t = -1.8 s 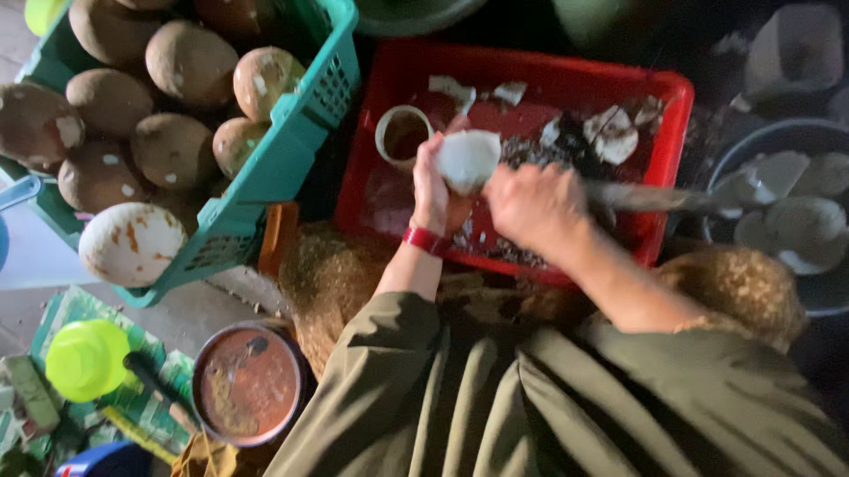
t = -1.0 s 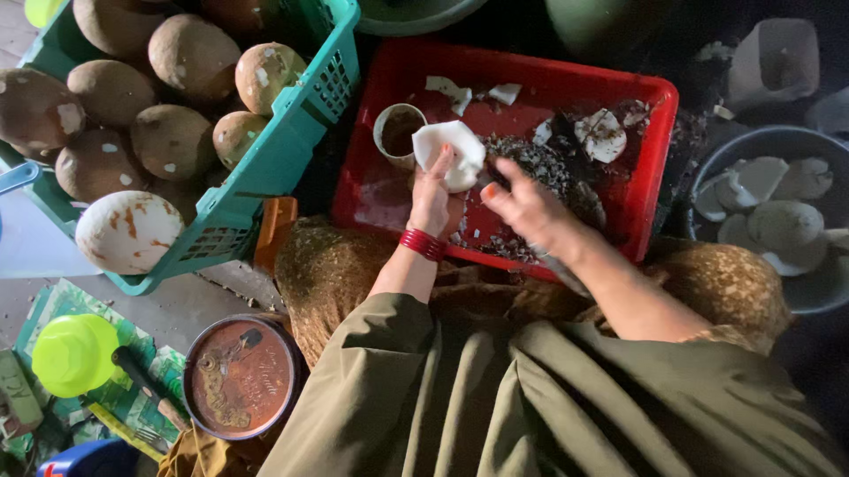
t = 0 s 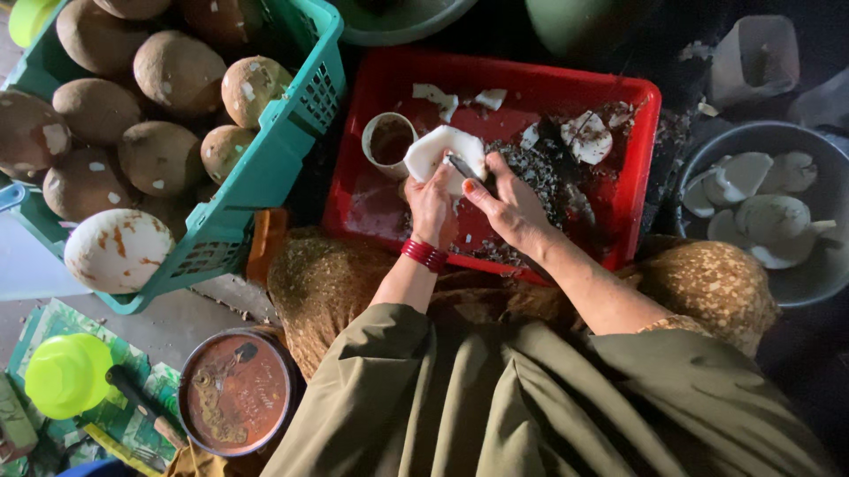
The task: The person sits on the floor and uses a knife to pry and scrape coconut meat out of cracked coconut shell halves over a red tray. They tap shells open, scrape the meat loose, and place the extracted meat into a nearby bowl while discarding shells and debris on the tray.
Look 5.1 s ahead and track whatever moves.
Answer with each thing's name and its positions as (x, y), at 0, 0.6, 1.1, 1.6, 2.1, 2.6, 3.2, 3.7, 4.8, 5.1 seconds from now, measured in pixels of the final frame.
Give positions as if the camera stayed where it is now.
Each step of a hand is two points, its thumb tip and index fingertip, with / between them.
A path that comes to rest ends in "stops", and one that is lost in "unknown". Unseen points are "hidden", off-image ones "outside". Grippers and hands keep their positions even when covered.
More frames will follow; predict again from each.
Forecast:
large knife with wrapped handle: (497, 196) (503, 208) (558, 191) (562, 197) (677, 148) (656, 141) (635, 150) (523, 199) (563, 200) (564, 195)
large cupped white coconut meat piece: (446, 156) (448, 164) (489, 193) (416, 6) hidden hidden hidden hidden hidden hidden
coconut meat chunk with brown skin: (586, 138) (586, 138) (586, 138) (586, 138) (586, 138) (586, 138) (557, 108) (467, 166) (449, 170) (451, 168)
left hand: (445, 163)/(444, 150) (447, 168)/(453, 160) (490, 189)/(488, 178) (425, 43)/(428, 37) (561, 144)/(558, 127) (529, 152)/(538, 139) (528, 120)/(530, 118) (448, 151)/(469, 146) (417, 144)/(459, 136) (421, 142)/(459, 137)
right hand: (465, 183)/(478, 173) (464, 195)/(484, 140) (506, 148)/(506, 161) (538, 185)/(539, 167) (668, 102)/(633, 102) (655, 76)/(633, 84) (622, 93)/(605, 96) (484, 163)/(482, 148) (490, 181)/(493, 178) (493, 184)/(499, 186)

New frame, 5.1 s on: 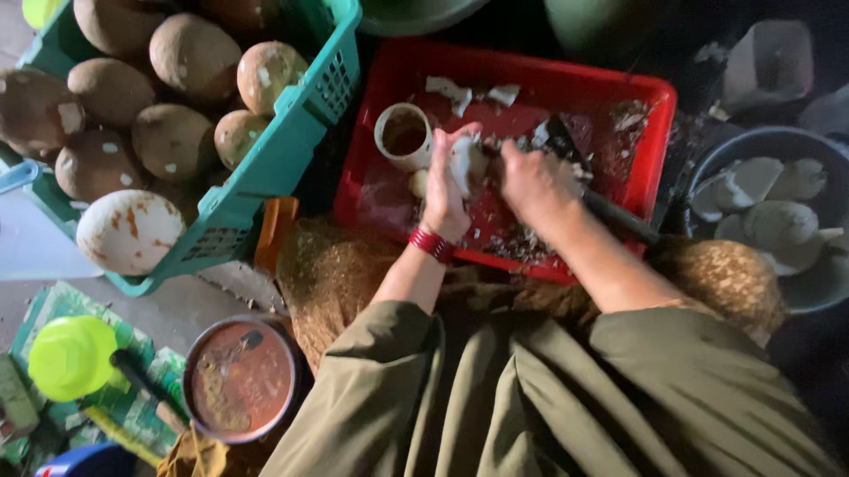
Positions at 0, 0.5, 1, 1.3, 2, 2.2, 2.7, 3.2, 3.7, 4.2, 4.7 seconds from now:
large knife with wrapped handle: (573, 193) (643, 171) (605, 158) (629, 160) (595, 171) (575, 181) (578, 189) (568, 199) (576, 192) (575, 208) (565, 202)
coconut meat chunk with brown skin: (466, 160) (405, 151) (471, 195) (479, 200) stops
squarish coconut meat piece: (458, 158) (458, 158) (458, 158) (458, 158) (456, 160) (474, 143) (465, 147) (473, 156) (465, 152) (466, 155) (454, 147)
left hand: (432, 135)/(470, 132) (393, 142)/(401, 130) (454, 193)/(450, 174) (464, 177)/(454, 168) (468, 182)/(451, 154) (471, 155)/(464, 134) (440, 128)/(470, 109) (443, 133)/(478, 123) (439, 132)/(478, 128) (442, 129)/(480, 126) (430, 128)/(460, 120)
right hand: (502, 181)/(507, 183) (529, 150)/(572, 169) (550, 150)/(552, 133) (575, 135)/(584, 117) (556, 142)/(553, 135) (512, 168)/(522, 167) (508, 159)/(517, 157) (505, 167)/(507, 174) (493, 184)/(493, 182) (513, 182)/(509, 186) (489, 182)/(487, 182)

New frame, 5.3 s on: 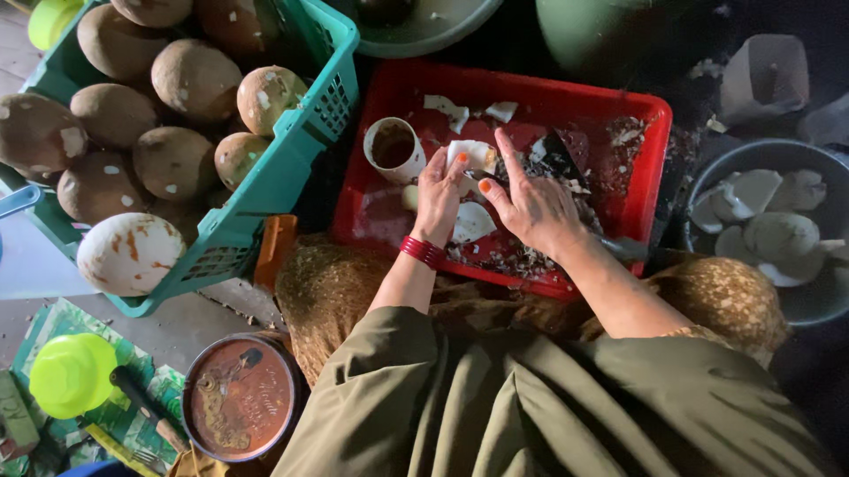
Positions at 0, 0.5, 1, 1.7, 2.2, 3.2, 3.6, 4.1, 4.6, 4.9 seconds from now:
large knife with wrapped handle: (557, 219) (545, 213) (546, 202) (544, 219) (582, 181) (602, 160) (583, 188) (583, 174) (564, 188) (626, 156)
squarish coconut meat piece: (471, 159) (480, 164) (494, 188) (477, 166) (461, 49) hidden hidden hidden hidden hidden
thin jagged coconut meat strip: (447, 110) (447, 110) (447, 110) (447, 110) (447, 110) (447, 110) (447, 106) (495, 119) (475, 155) (456, 161)
left hand: (465, 155)/(471, 151) (472, 177)/(484, 160) (488, 177)/(498, 168) (479, 181)/(467, 174) (430, 56)/(445, 46) (478, 218)/(465, 182) (463, 136)/(456, 130) (467, 153)/(469, 149) (450, 165)/(454, 156) (437, 166)/(439, 159)
right hand: (485, 182)/(508, 123) (478, 180)/(497, 150) (522, 150)/(502, 157) (482, 182)/(502, 167) (564, 125)/(571, 166) (600, 112)/(573, 130) (559, 138)/(550, 157) (559, 136)/(562, 101) (540, 179)/(512, 149) (609, 116)/(630, 74)

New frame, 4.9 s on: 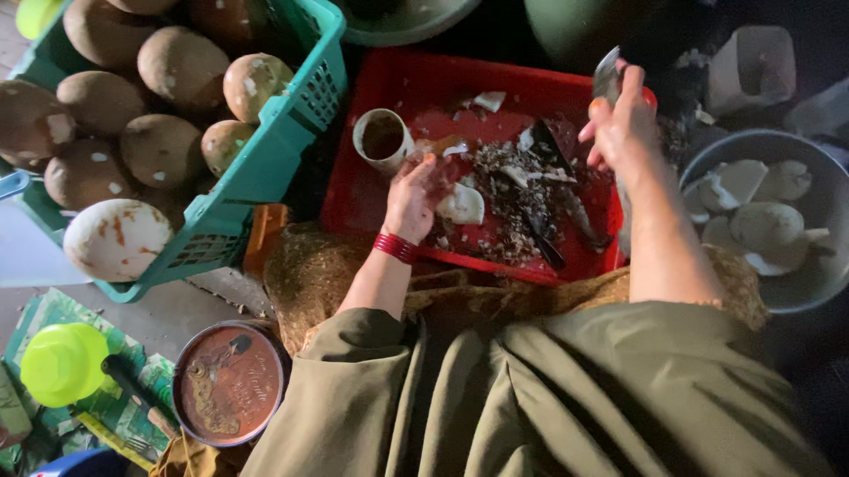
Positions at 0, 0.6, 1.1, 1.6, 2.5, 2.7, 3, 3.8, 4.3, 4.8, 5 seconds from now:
large knife with wrapped handle: (614, 146) (585, 150) (557, 143) (557, 143) (557, 143) (553, 146) (570, 125) (584, 123) (564, 124) stops
thin jagged coconut meat strip: (442, 148) (439, 159) (432, 155) (437, 157) (438, 161) (437, 160) (438, 157) (431, 175) (386, 164) stops
small coconut meat sliver: (517, 175) (517, 175) (508, 152) (501, 135) (504, 167) (488, 219) stops
white plastic cup: (383, 139) (383, 139) (383, 139) (383, 139) (383, 139) (383, 139) (383, 139) (383, 139) (383, 139) (407, 125) (496, 117)
left hand: (427, 157)/(430, 150) (429, 164)/(440, 164) (430, 165)/(435, 159) (444, 166)/(439, 155) (448, 167)/(451, 161) (448, 165)/(452, 158) (443, 168)/(442, 163) (461, 175)/(445, 134) (267, 69)/(252, 65) (275, 67)/(243, 52) (246, 56)/(215, 54)
right hand: (598, 106)/(618, 64) (542, 135)/(530, 89) (514, 158)/(520, 131) (516, 144)/(520, 115) (522, 166)/(522, 161) (566, 158)/(552, 137) (595, 151)/(593, 114) (540, 156)/(535, 132) (523, 199)/(522, 178) (412, 160)/(409, 153) (508, 151)/(531, 144)

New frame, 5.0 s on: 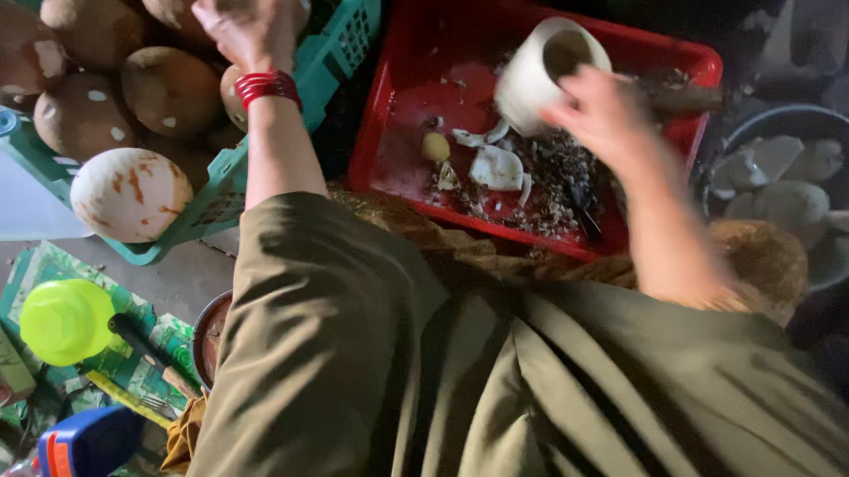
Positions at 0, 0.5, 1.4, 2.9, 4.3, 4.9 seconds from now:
coconut meat chunk with brown skin: (496, 168) (496, 168) (496, 168) (464, 119) hidden hidden
white plastic cup: (550, 74) (524, 178) hidden hidden hidden hidden
light brown whole coconut with white chips: (265, 13) (385, 54) (514, 165) (504, 176) (517, 157) (507, 167)
small black peeler: (584, 219) (584, 219) (584, 219) (592, 170) (536, 127) (491, 155)
left hand: outside (309, 66)/(346, 32) (526, 201)/(498, 128) (460, 137)/(460, 127) (548, 189)/(514, 121) (540, 194)/(521, 131)
right hand: (543, 113)/(569, 107) (517, 213)/(526, 212) (537, 138)/(533, 133) (584, 174)/(596, 155) (543, 149)/(542, 133) (529, 163)/(525, 147)

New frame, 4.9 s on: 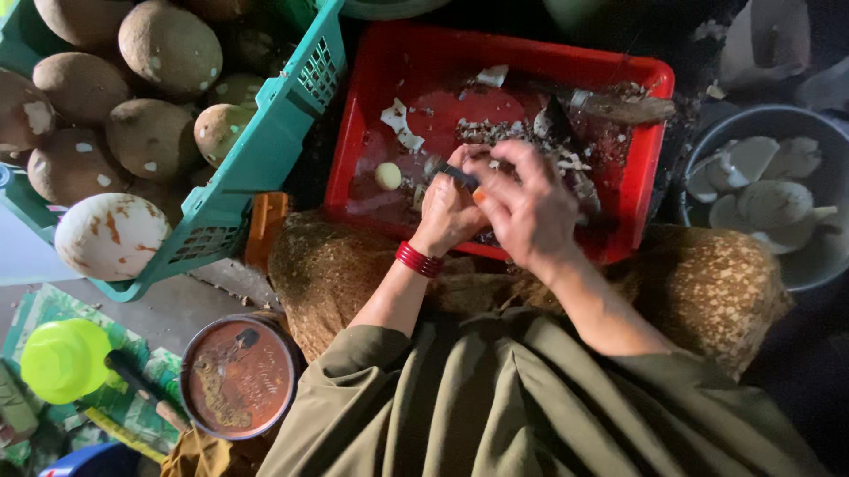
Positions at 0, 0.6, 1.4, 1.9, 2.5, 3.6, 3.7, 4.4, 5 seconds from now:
small black peeler: (459, 176) (473, 166) (500, 151) (501, 154) (501, 138) (492, 115) (501, 108) (477, 171) (534, 144)
left hand: (512, 210)/(490, 150) (512, 214)/(490, 155) (507, 214)/(486, 151) (476, 185)/(488, 143) (501, 221)/(481, 128) (498, 202)/(483, 147) (499, 206)/(486, 147) (509, 208)/(495, 159) (504, 205)/(480, 149)
right hand: (501, 180)/(496, 165) (501, 180)/(497, 156) (498, 169)/(494, 153) (493, 171)/(491, 147) (513, 155)/(516, 152) (498, 144)/(489, 127) (504, 143)/(495, 128) (497, 174)/(498, 151) (515, 159)/(513, 169)

